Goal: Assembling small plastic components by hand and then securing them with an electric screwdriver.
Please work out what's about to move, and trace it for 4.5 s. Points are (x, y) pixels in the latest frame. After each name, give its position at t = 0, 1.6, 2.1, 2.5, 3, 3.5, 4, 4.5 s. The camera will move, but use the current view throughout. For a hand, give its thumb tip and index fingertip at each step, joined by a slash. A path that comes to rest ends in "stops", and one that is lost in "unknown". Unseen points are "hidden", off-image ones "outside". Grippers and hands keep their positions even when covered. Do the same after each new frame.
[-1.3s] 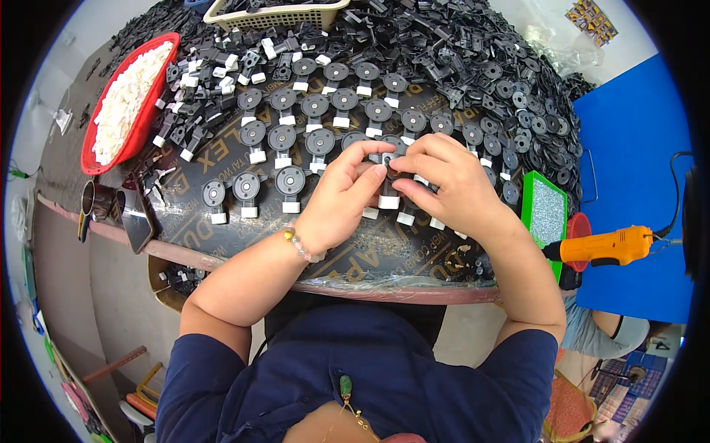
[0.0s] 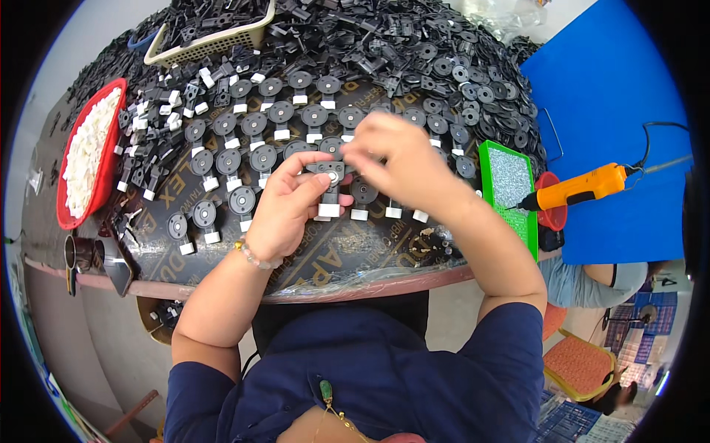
black plastic bracket with white tip: (330, 188) (341, 188) (336, 199) (335, 198) (205, 154) (194, 176) (186, 194) (186, 194)
black plastic disc: hidden (383, 152) (341, 177) (339, 176) (205, 132) (189, 159) (178, 181) (178, 181)
black plastic bracket with white tip: hidden hidden hidden (152, 183) (152, 183) (149, 185) (143, 151) (295, 156)
left hand: (325, 175)/(332, 159) (325, 171)/(339, 155) (320, 166)/(344, 154) (325, 168)/(338, 146) (337, 230)/(335, 205) (346, 243)/(346, 218) (292, 214)/(227, 157) (295, 154)/(298, 128)
right hand: (358, 152)/(356, 144) (392, 161)/(402, 156) (358, 195)/(368, 184) (354, 201)/(357, 180) (222, 142)/(199, 115) (171, 179)/(160, 169) (155, 151)/(150, 134) (415, 189)/(419, 178)

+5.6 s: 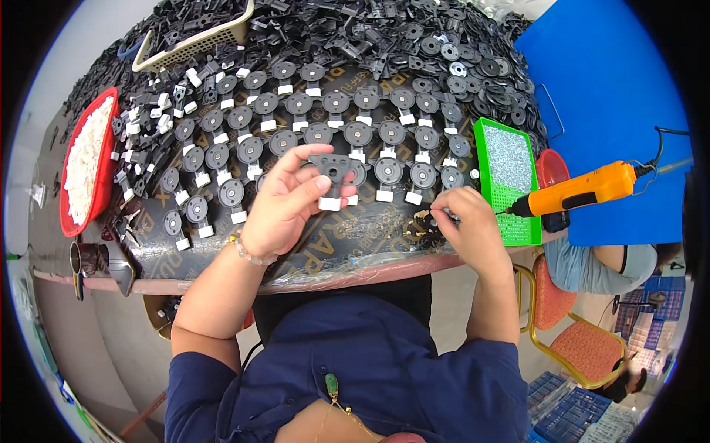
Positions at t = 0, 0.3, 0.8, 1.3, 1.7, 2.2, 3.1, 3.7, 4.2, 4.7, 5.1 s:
black plastic bracket with white tip: (331, 179) (348, 191) (339, 189) (323, 187) (323, 179) (321, 170) (314, 168) (317, 176) (357, 70) hidden hidden
black plastic disc: hidden hidden hidden hidden hidden hidden (316, 137) (312, 154) (359, 53) hidden hidden
small metal bushing: hidden (372, 188) (346, 179) (331, 179) (329, 172) (324, 162) hidden hidden hidden hidden hidden
left hand: (327, 178)/(331, 147) (343, 193)/(346, 164) (336, 180)/(344, 163) (326, 180)/(333, 161) (321, 169)/(329, 152) (308, 161)/(321, 144) (301, 154)/(310, 137) (298, 156)/(310, 136) (309, 162)/(314, 132) (315, 166)/(323, 138) (304, 200)/(307, 172)
right hand: (438, 215)/(440, 209) (385, 188)/(382, 186) (428, 77)/(421, 69) (421, 71)/(420, 51) (436, 48)/(447, 36) (455, 80)/(465, 68) (342, 156)/(326, 123) (330, 177)/(310, 134) (367, 65)/(364, 38) (344, 70)/(346, 52) (190, 134)/(175, 124)

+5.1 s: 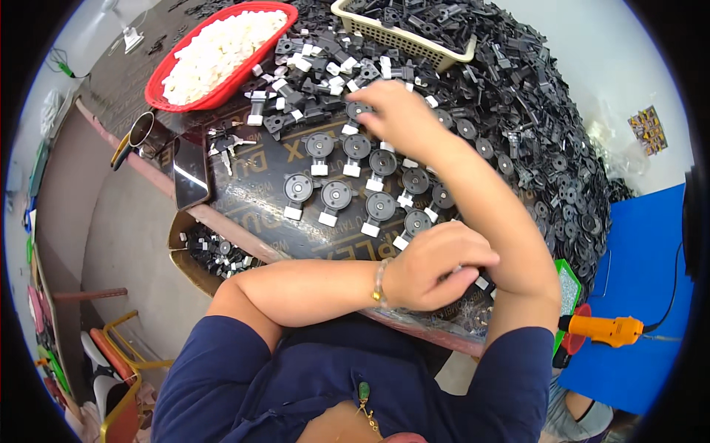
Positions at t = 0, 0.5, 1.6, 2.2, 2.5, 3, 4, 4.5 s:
black plastic bracket with white tip: hidden (336, 83) (467, 246) (465, 264) (466, 260) (461, 253) (468, 251) (469, 255)
left hand: (470, 269)/(494, 256) (460, 236)/(452, 176) (467, 244)/(480, 222) (468, 263)/(479, 245) (472, 253)/(479, 241) (470, 250)/(476, 238) (468, 229)/(480, 223) (469, 224)/(483, 221)
right hand: (366, 119)/(357, 98) (356, 87)/(344, 67) (497, 319)/(500, 317) (495, 258)/(495, 251) (565, 214)/(569, 210) (553, 208)/(562, 207) (490, 258)/(505, 246) (483, 261)/(497, 233)

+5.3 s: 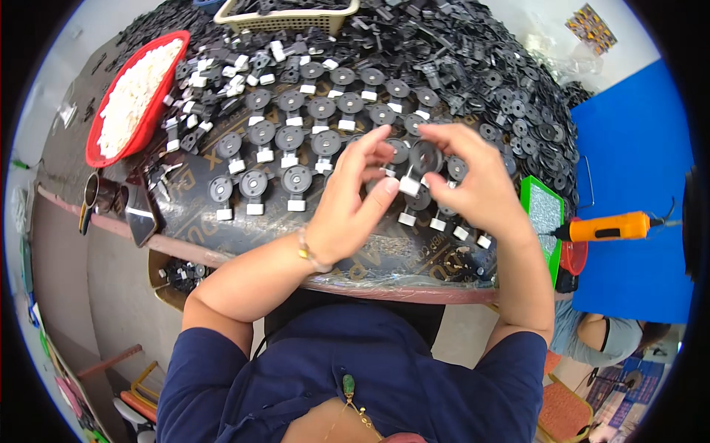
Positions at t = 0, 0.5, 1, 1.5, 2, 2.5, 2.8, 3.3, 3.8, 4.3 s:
black plastic bracket with white tip: (414, 177) (280, 247) (273, 233) stops
black plastic disc: (425, 156) (279, 229) (272, 215) stops
black plastic bracket with white tip: hidden (185, 142) (193, 137) (236, 172) (417, 228) (414, 232) (416, 238) (413, 243) (405, 240) (411, 230)
small metal bushing: hidden hidden hidden hidden hidden hidden (466, 250) (419, 236) (417, 230) (415, 224)
left hand: (394, 183)/(392, 138) (359, 344)/(377, 337) (190, 153)/(193, 132) (198, 181)/(230, 139) (402, 200)/(425, 201) (413, 230)/(420, 206) (415, 237)/(422, 213) (415, 238)/(423, 217) (411, 238)/(417, 219) (405, 219)/(417, 204)
right hand: (432, 178)/(422, 133) (295, 241)/(271, 216) (302, 227)/(290, 201) (501, 240)/(504, 234) (481, 273)/(482, 271) (478, 266)/(482, 265) (473, 260)/(476, 257) (443, 227)/(442, 217) (484, 128)/(496, 122) (483, 128)/(482, 118)

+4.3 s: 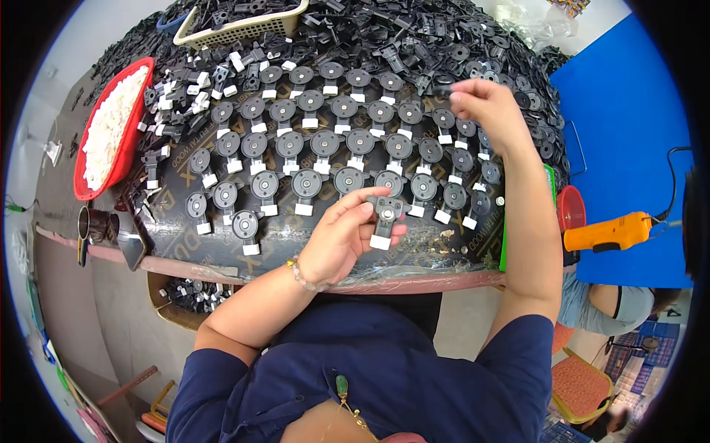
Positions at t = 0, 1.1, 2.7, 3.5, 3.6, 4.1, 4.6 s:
black plastic bracket with white tip: (385, 220) (367, 234) (284, 246) stops
black plastic disc: (443, 91) (375, 218) (282, 227) stops
black plastic bracket with white tip: (152, 167) (152, 167) hidden (390, 212) (391, 214) (396, 224) (397, 230)
small metal bushing: hidden hidden hidden hidden (458, 248) (420, 222) (402, 222)
left hand: (375, 210)/(388, 192) (359, 218)/(366, 191) (155, 170)/(143, 145) (380, 219)/(392, 185) (380, 220)/(391, 186) (387, 230)/(399, 198) (393, 233)/(403, 201)
right hand: (450, 103)/(447, 93) (389, 239)/(379, 209) (449, 217)/(449, 206) (468, 253)/(468, 249) (468, 250)/(469, 246) (431, 228)/(429, 225) (415, 222)/(413, 219)

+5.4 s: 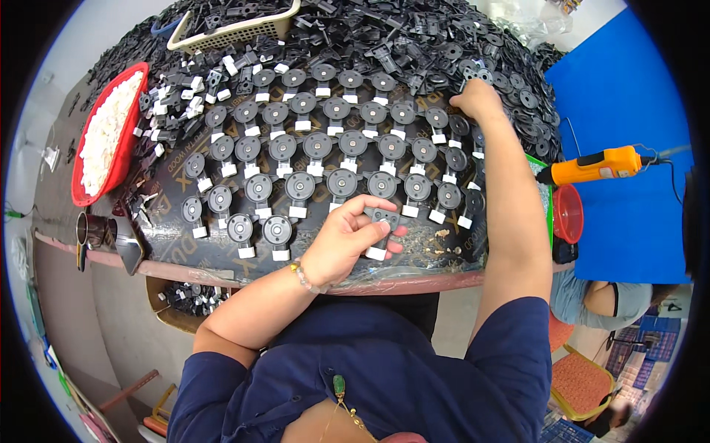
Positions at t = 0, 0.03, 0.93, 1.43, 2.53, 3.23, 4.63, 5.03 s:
black plastic bracket with white tip: (380, 230) (382, 230) (383, 220) (389, 225) (387, 235) (329, 255) (312, 250) hidden
black plastic disc: hidden hidden (419, 253) (412, 219) (391, 219) (335, 236) (312, 231) hidden
black plastic bracket with white tip: hidden hidden hidden hidden hidden hidden (205, 155) (384, 202)
left hand: (385, 226)/(394, 208) (385, 225)/(394, 207) (366, 209)/(385, 192) (377, 214)/(390, 196) (380, 216)/(395, 196) (325, 291)/(325, 247) (194, 165)/(191, 140) (387, 219)/(381, 166)
right hand: (454, 100)/(469, 96) (455, 99)/(470, 96) (425, 273)/(415, 247) (403, 232)/(416, 198) (387, 241)/(401, 198) (350, 248)/(353, 213) (462, 253)/(464, 245) (448, 234)/(453, 230)

